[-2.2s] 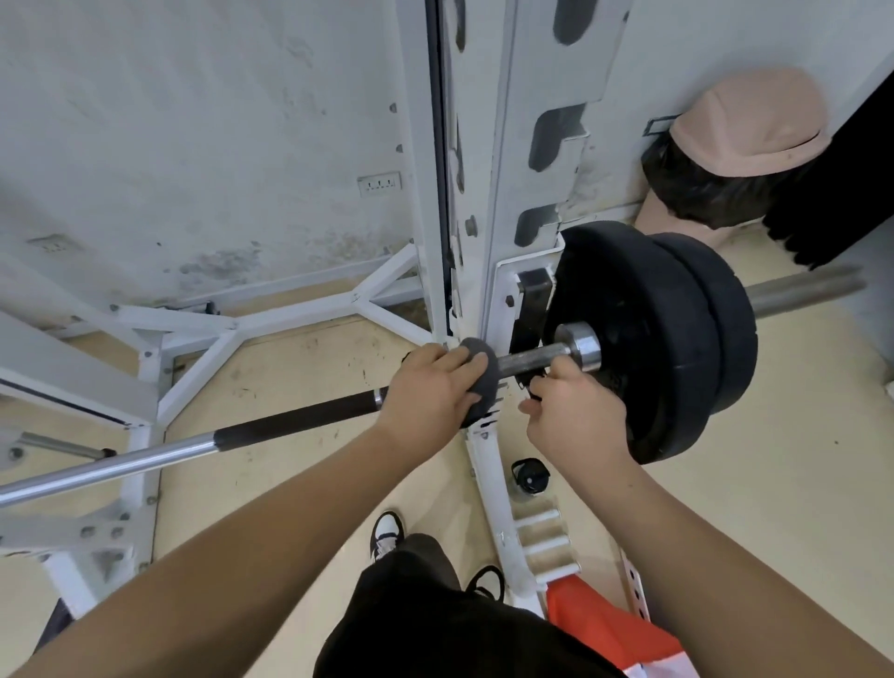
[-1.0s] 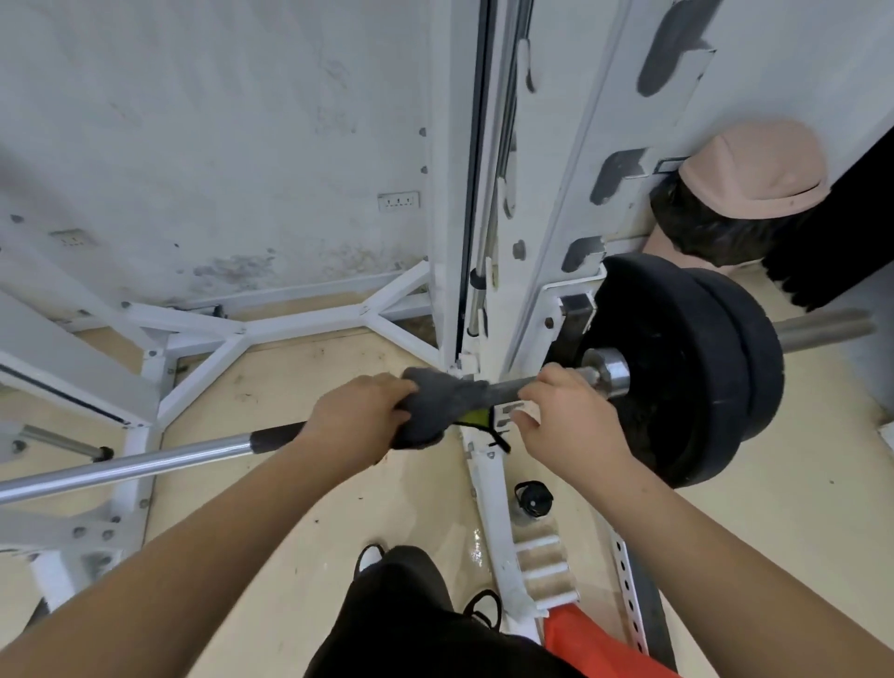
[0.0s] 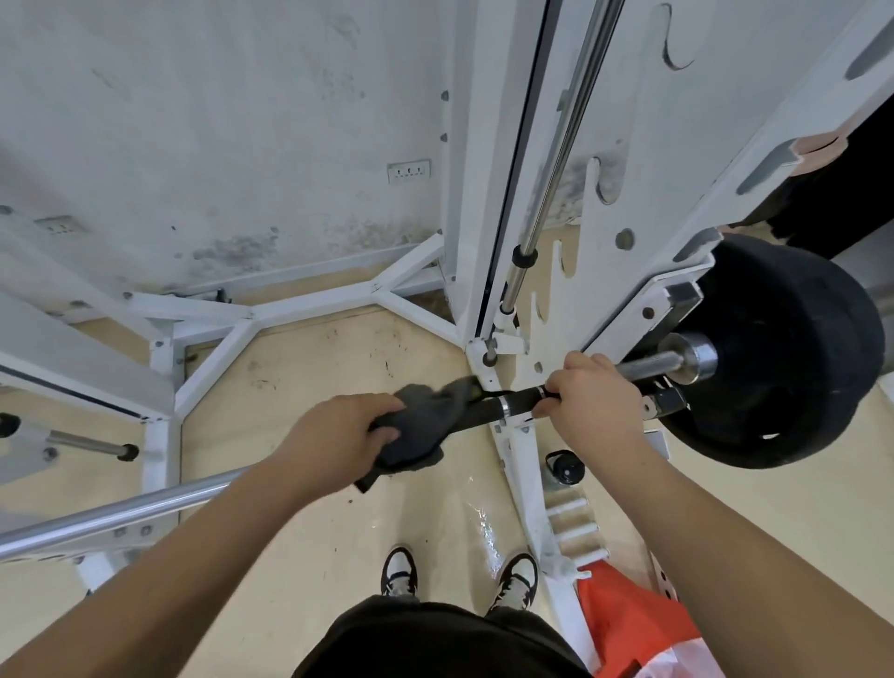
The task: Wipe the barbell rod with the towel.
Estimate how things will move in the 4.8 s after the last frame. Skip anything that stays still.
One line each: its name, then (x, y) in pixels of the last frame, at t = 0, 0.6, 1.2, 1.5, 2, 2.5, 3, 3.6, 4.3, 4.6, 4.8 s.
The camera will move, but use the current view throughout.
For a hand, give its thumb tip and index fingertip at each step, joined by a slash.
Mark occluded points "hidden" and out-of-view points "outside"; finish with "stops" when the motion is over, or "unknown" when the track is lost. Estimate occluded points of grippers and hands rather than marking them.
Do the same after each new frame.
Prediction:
gray and green towel: (418, 425) (433, 429) (426, 431) (461, 421) (556, 398) (564, 394) (459, 522) (420, 511) (348, 459) (511, 418) (444, 438)
left hand: (395, 419)/(407, 404) (424, 412)/(430, 410) (394, 435)/(407, 417) (452, 415)/(449, 415) (543, 392)/(542, 392) (551, 398)/(555, 400) (414, 536)/(439, 532) (376, 516)/(392, 500) (330, 469)/(329, 473) (486, 421)/(486, 421) (429, 438)/(424, 442)
right hand: (538, 398)/(552, 396) (535, 405)/(556, 395) (535, 400)/(555, 390) (533, 400)/(552, 392) (591, 389)/(589, 394) (598, 394)/(596, 398) (524, 410)/(523, 406) (499, 404)/(509, 407) (562, 398)/(549, 388) (573, 391)/(562, 389) (574, 386)/(561, 385)

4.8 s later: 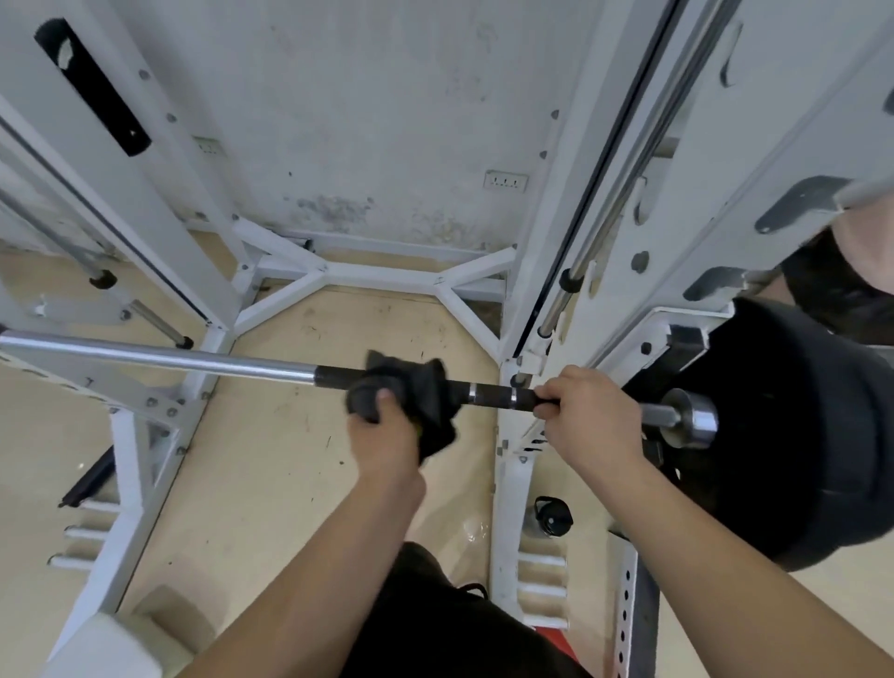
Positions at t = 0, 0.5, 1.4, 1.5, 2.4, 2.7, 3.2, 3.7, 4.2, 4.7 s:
gray and green towel: (408, 398) (447, 410) (534, 395) (582, 396) (532, 402) (470, 397) (369, 378) (306, 449) outside outside
left hand: (392, 390)/(390, 396) (423, 396)/(428, 403) (592, 418)/(575, 398) (624, 419)/(612, 401) (555, 383)/(538, 380) (468, 386)/(452, 381) (355, 362)/(337, 364) (307, 434)/(289, 439) outside outside
right hand: (548, 397)/(537, 393) (548, 394)/(540, 392) (627, 451)/(620, 442) (633, 455)/(629, 452) (625, 447)/(623, 437) (563, 411)/(564, 416) (434, 394)/(429, 389) (324, 353)/(328, 335) (6, 347)/outside outside

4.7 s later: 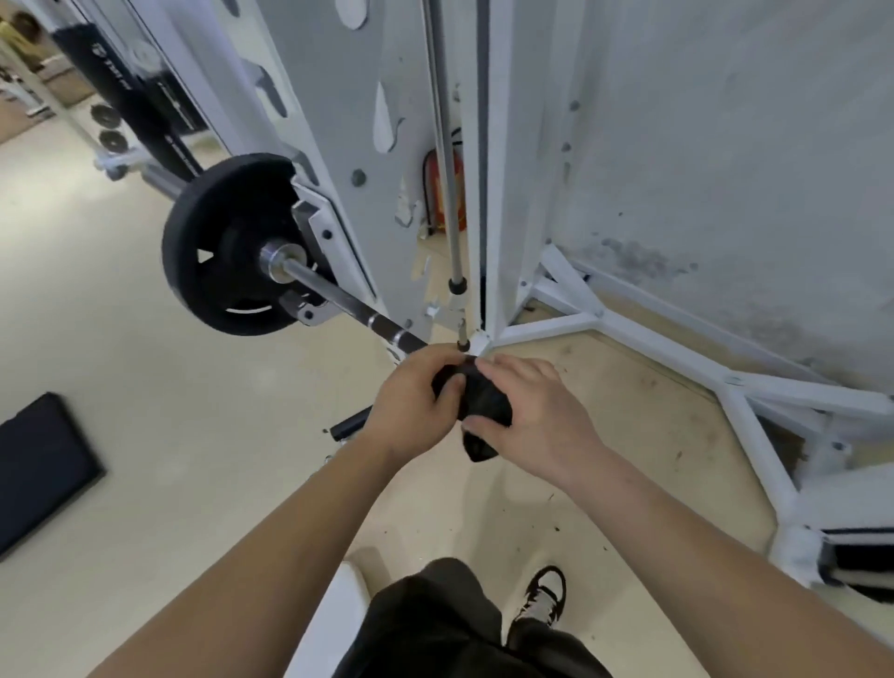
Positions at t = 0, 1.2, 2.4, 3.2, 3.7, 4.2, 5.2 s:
gray and green towel: (479, 401) (412, 350) (419, 357) (435, 365) (419, 351) (423, 356) (464, 398)
left hand: (455, 373)/(466, 367) (369, 342)/(403, 327) (383, 334)/(390, 322) (383, 330)/(390, 318) (383, 330)/(390, 317) (384, 330)/(391, 316) (395, 359)/(397, 334)
right hand: (471, 416)/(481, 361) (411, 345)/(419, 336) (414, 358)/(426, 354) (435, 369)/(449, 375) (424, 365)/(442, 373) (404, 347)/(424, 357) (448, 373)/(469, 384)

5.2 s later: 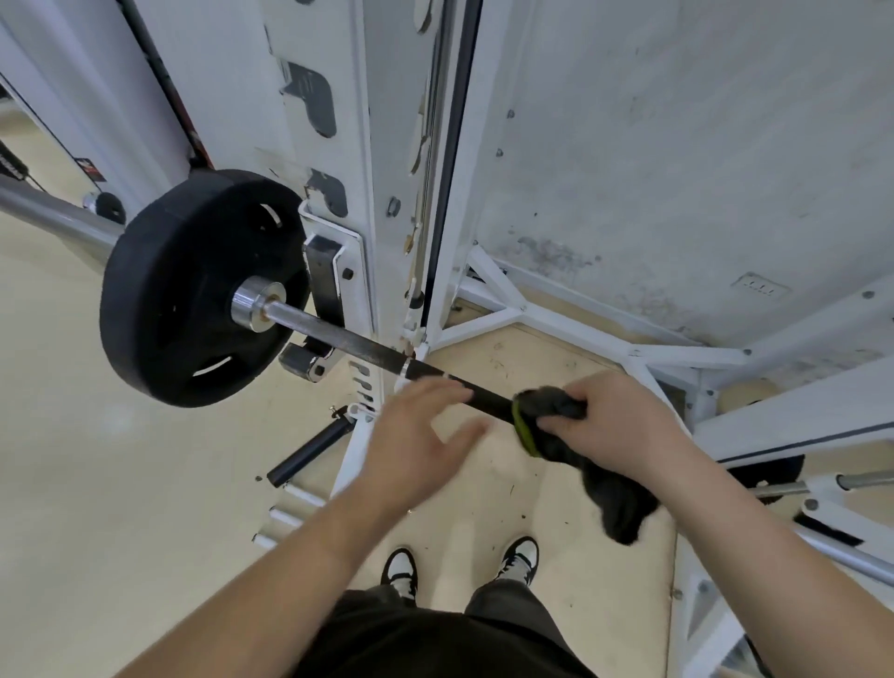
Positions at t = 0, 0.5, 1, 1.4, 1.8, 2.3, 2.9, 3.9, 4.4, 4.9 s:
gray and green towel: (576, 447) (430, 487) (511, 433) (456, 406) (460, 406) (452, 395) (444, 396) (394, 304) (395, 354) (415, 361)
left hand: (479, 415)/(467, 385) (412, 438)/(412, 437) (511, 423)/(524, 418) (457, 407)/(462, 399) (471, 403)/(478, 401) (480, 412)/(474, 403) (475, 394)/(461, 403) (429, 346)/(409, 338) (423, 374)/(422, 366) (417, 398)/(437, 378)
right hand: (545, 422)/(578, 432) (519, 407)/(529, 391) (551, 423)/(549, 433) (579, 411)/(556, 395) (614, 416)/(585, 399) (609, 418)/(583, 399) (620, 416)/(597, 399) (503, 397)/(495, 383) (479, 394)/(476, 392) (480, 395)/(479, 395)

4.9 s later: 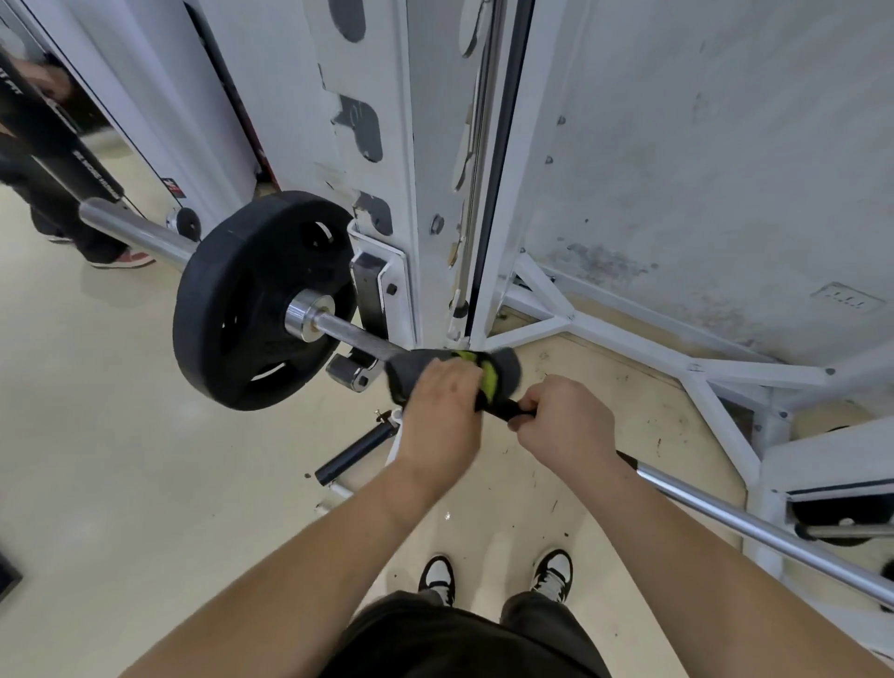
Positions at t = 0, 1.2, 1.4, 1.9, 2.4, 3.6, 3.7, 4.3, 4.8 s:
gray and green towel: (455, 376) (328, 314) (343, 329) (359, 346) (405, 380) (569, 427) (486, 382) (442, 345) (483, 380)
left hand: (456, 414)/(477, 394) (358, 357)/(350, 343) (358, 363)/(354, 350) (376, 379)/(380, 366) (508, 389)/(498, 389) (516, 432)/(528, 420) (460, 393)/(466, 386) (428, 386)/(434, 369) (460, 425)/(480, 403)
right hand: (520, 414)/(519, 414) (446, 375)/(448, 383) (445, 373)/(444, 376) (499, 371)/(480, 364) (598, 412)/(577, 406) (648, 410)/(622, 390) (621, 405)/(594, 390) (556, 390)/(538, 382) (533, 393)/(524, 395)

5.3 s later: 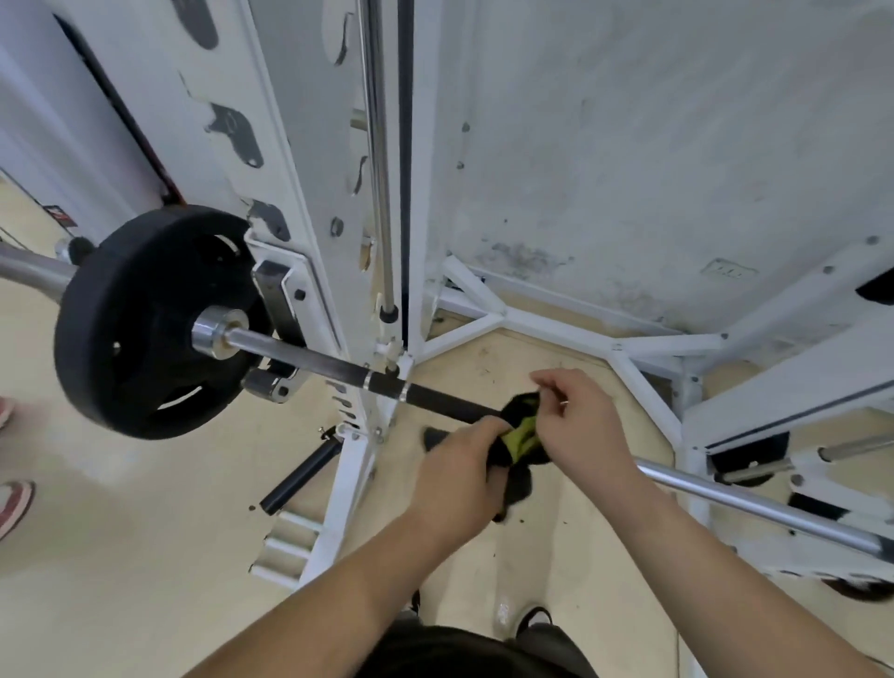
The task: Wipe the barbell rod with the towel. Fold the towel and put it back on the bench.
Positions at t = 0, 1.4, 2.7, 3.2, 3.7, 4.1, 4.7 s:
gray and green towel: (511, 445) outside outside outside outside outside outside
left hand: (490, 458)/(504, 439) outside outside outside outside outside outside
right hand: (547, 392)/(531, 377) outside outside outside outside outside outside

